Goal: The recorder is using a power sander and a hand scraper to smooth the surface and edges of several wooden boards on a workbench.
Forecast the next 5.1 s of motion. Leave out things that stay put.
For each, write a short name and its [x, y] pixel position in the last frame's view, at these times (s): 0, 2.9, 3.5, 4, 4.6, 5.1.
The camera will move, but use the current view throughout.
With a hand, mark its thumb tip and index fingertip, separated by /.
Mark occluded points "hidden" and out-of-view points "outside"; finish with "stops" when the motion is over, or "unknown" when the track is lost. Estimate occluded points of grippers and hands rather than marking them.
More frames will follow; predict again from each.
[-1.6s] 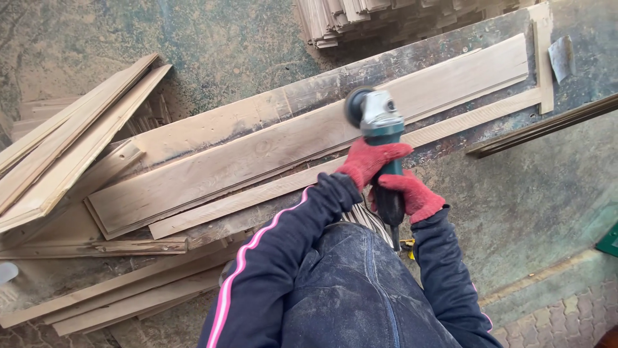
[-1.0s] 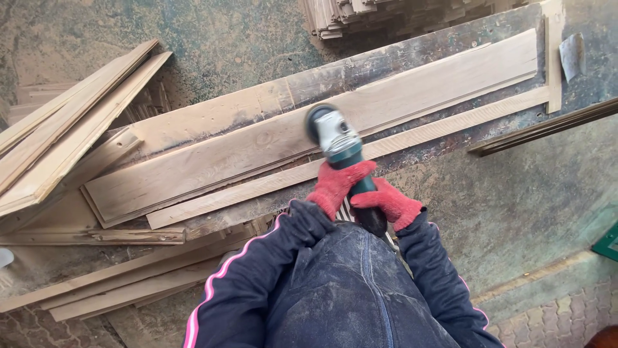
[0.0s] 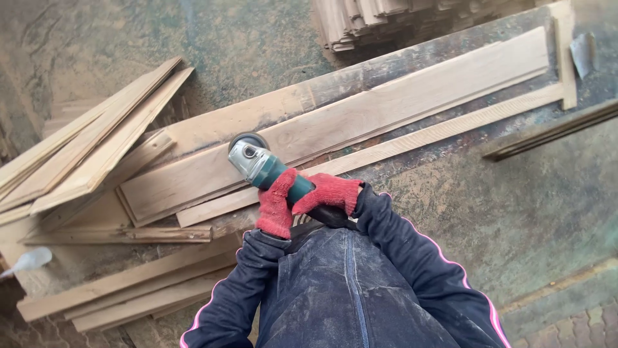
teal angle grinder sander: [273, 176] [408, 152] [471, 169] [464, 170] [414, 175] [372, 174]
long wide pale wooden board: [333, 125] [333, 125] [333, 125] [340, 165] [308, 171] [308, 171]
left hand: [290, 176]/[285, 171] [401, 151]/[419, 155] [509, 193]/[488, 174] [347, 151]/[336, 139] [445, 189]/[418, 172] [395, 174]/[376, 169]
right hand: [289, 213]/[295, 198] [409, 211]/[394, 171] [446, 224]/[453, 199] [440, 225]/[443, 200] [401, 229]/[405, 207] [371, 227]/[374, 205]

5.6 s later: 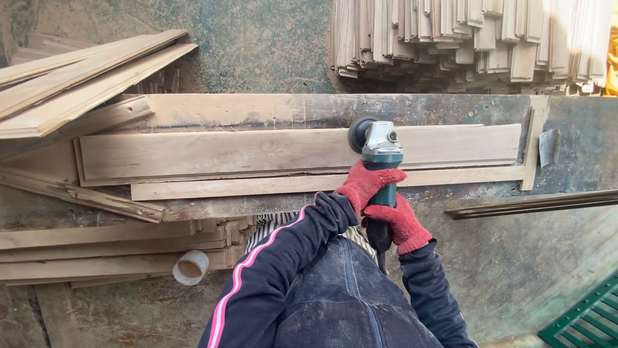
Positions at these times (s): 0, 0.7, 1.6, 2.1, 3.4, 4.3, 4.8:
teal angle grinder sander: [381, 166] [372, 174] [404, 171] [395, 179] [347, 172] [349, 174] [365, 171]
left hand: [398, 174]/[382, 162] [396, 184]/[383, 172] [428, 184]/[413, 169] [420, 193]/[402, 177] [367, 180]/[355, 167] [371, 185]/[358, 172] [381, 183]/[370, 166]
right hand: [355, 216]/[366, 201] [359, 222]/[369, 206] [385, 221]/[394, 208] [377, 227]/[386, 214] [330, 220]/[340, 206] [341, 224]/[349, 207] [344, 218]/[352, 204]

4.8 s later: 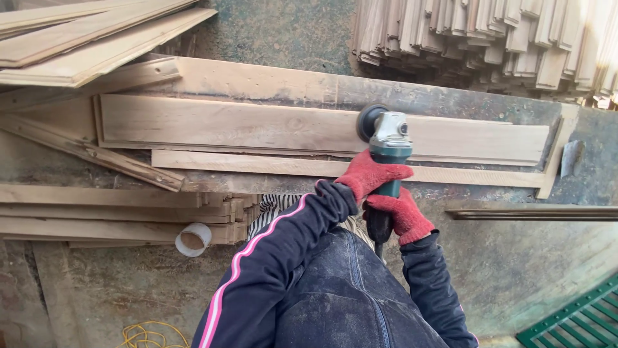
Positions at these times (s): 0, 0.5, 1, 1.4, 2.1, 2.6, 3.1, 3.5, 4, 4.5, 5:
teal angle grinder sander: [389, 159] [256, 146] [400, 158] [391, 164] [371, 173] [350, 168] [433, 172] [347, 150] [235, 135] [303, 147] [261, 152]
left hand: [408, 172]/[393, 155] [285, 144]/[271, 141] [416, 171]/[401, 156] [407, 177]/[392, 162] [387, 187]/[371, 170] [373, 179]/[355, 166] [449, 192]/[429, 171] [370, 164]/[353, 150] [262, 132]/[252, 130] [320, 159]/[314, 140] [277, 157]/[275, 143]
right hand: [363, 206]/[371, 192] [256, 197]/[271, 176] [375, 203]/[380, 190] [367, 210]/[373, 198] [346, 218]/[352, 205] [342, 217]/[348, 198] [402, 206]/[406, 197] [331, 202]/[339, 188] [228, 189]/[242, 169] [293, 206]/[300, 185] [257, 210]/[268, 188]

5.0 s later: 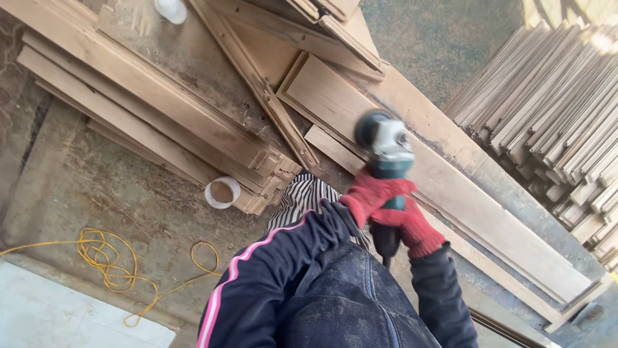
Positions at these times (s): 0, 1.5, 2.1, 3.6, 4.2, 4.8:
teal angle grinder sander: [389, 169] [318, 115] [310, 114] [455, 227] [316, 113] [427, 207]
left hand: [409, 184]/[394, 166] [340, 113]/[327, 108] [334, 107]/[321, 100] [473, 253]/[457, 226] [339, 121]/[321, 111] [445, 224]/[431, 197]
right hand: [362, 218]/[368, 201] [317, 166]/[323, 149] [309, 171]/[315, 154] [430, 261]/[429, 246] [302, 169]/[308, 153] [397, 241]/[401, 225]

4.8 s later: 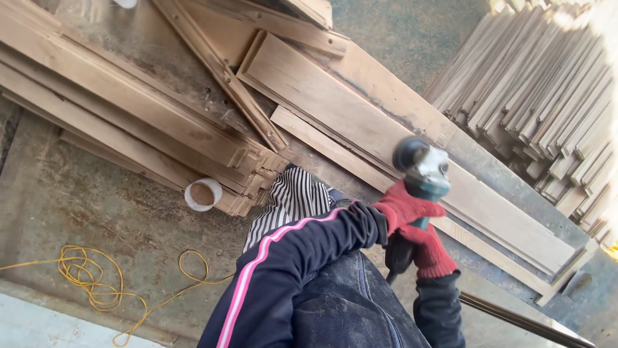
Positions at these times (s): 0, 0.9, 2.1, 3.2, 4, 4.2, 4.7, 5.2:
teal angle grinder sander: [421, 193] [309, 103] [467, 227] [513, 275] [487, 262] [520, 294] [496, 283] [427, 215]
left hand: [440, 208]/[424, 184] [334, 112]/[312, 105] [472, 242]/[455, 221] [517, 295]/[498, 271] [498, 282]/[483, 259] [529, 316]/[512, 290] [515, 307]/[492, 279] [438, 232]/[422, 212]
right hand: [394, 229]/[396, 213] [296, 156]/[306, 141] [437, 248]/[438, 241] [482, 291]/[480, 283] [465, 292]/[464, 279] [489, 309]/[488, 299] [466, 305]/[464, 293] [403, 253]/[405, 239]

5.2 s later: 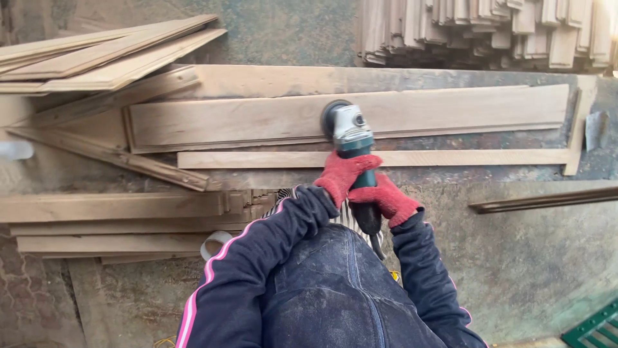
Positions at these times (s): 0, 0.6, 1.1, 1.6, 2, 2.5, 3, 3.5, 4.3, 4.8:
teal angle grinder sander: [355, 152] [339, 142] [306, 142] [397, 143] [283, 144] [316, 135] [248, 137] [265, 133] [267, 136] [236, 136]
left hand: [374, 161]/[358, 151] [358, 151]/[345, 140] [332, 145]/[317, 139] [409, 156]/[396, 142] [303, 147]/[293, 141] [335, 142]/[325, 131] [270, 139]/[260, 136] [282, 135]/[275, 132] [282, 138]/[277, 133] [258, 137]/[249, 136]
right hand: [345, 201]/[349, 186] [329, 193]/[333, 181] [306, 190]/[310, 174] [375, 187]/[377, 175] [283, 194]/[290, 179] [307, 188]/[314, 176] [247, 185]/[253, 169] [256, 183]/[267, 170] [262, 189]/[270, 174] [238, 182]/[244, 166]

